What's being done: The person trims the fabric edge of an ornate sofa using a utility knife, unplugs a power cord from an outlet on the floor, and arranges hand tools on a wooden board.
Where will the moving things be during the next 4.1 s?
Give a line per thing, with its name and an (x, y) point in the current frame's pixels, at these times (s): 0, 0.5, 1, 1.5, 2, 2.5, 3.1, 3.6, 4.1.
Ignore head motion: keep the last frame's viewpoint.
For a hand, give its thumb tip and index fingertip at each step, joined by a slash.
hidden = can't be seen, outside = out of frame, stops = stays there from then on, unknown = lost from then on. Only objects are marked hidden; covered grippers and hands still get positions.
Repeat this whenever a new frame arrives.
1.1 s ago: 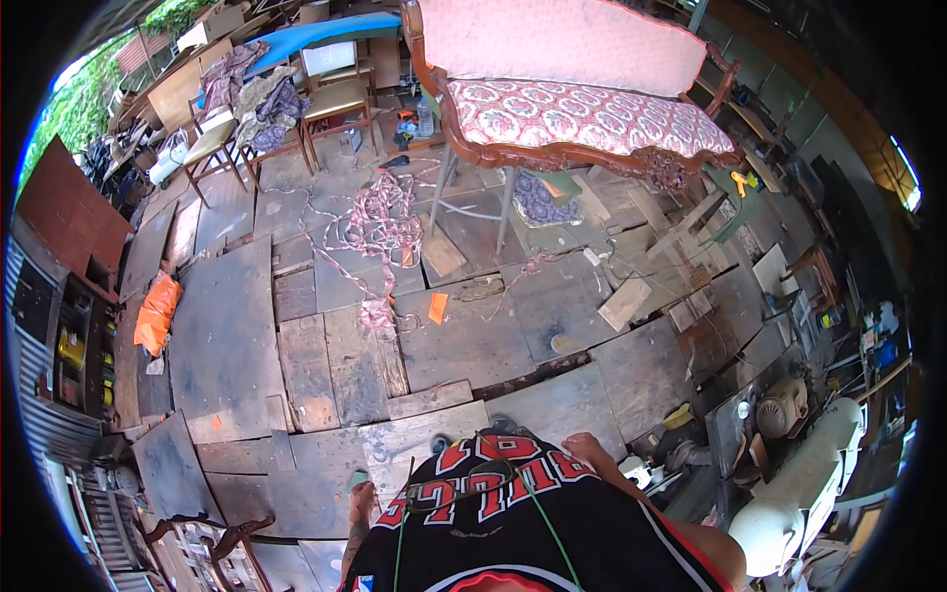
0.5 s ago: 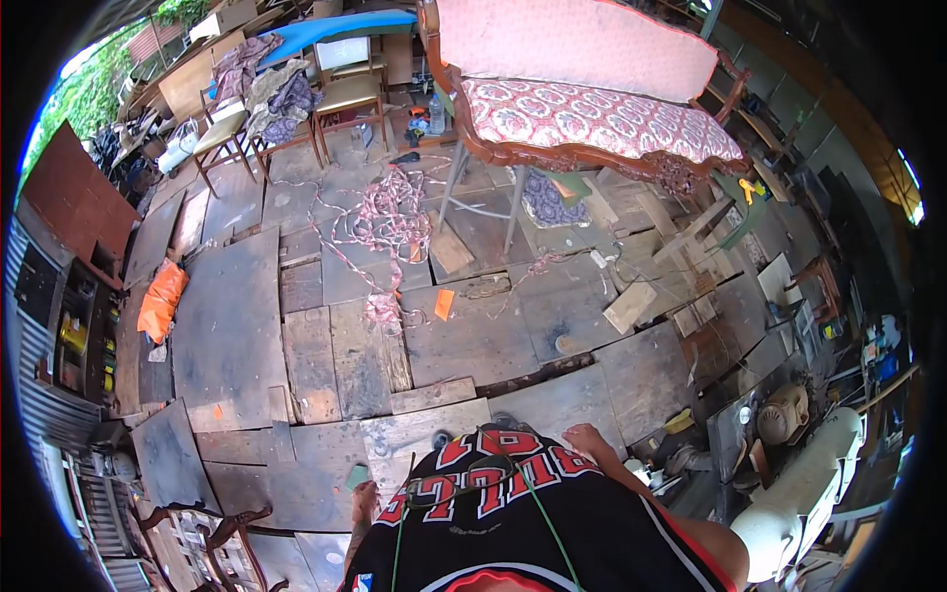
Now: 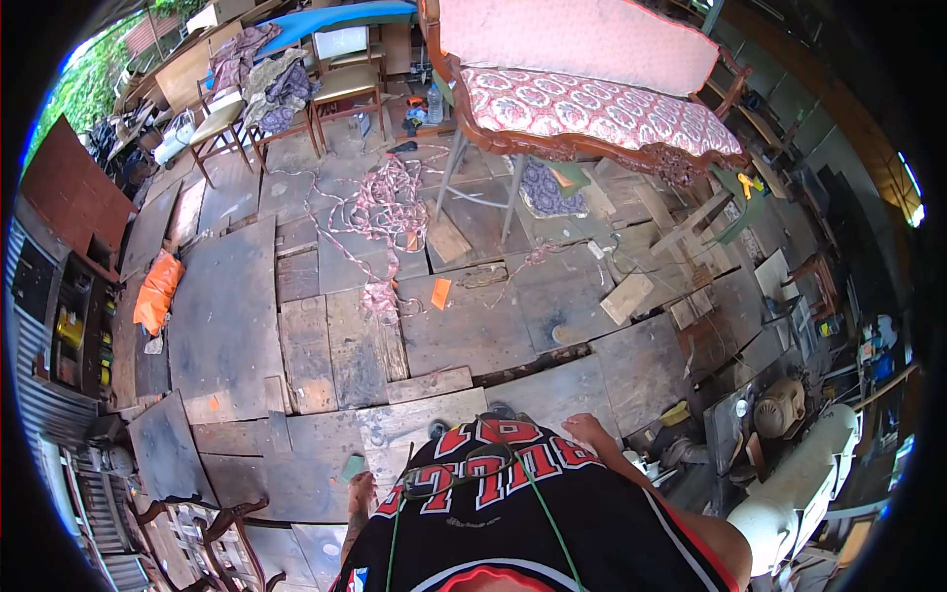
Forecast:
left hand: (370, 472)/(372, 472) (369, 479)/(373, 482) (386, 494)/(385, 495) (382, 484)/(381, 483) (378, 501)/(377, 500) (378, 500)/(377, 500) (375, 498)/(375, 498) (377, 499)/(379, 497) (368, 489)/(372, 491)
right hand: (560, 424)/(564, 426) (556, 419)/(561, 422) (560, 416)/(566, 419) (564, 418)/(569, 422) (543, 418)/(548, 421) (542, 414)/(547, 418) (541, 417)/(547, 419) (541, 428)/(547, 431) (545, 427)/(551, 428)

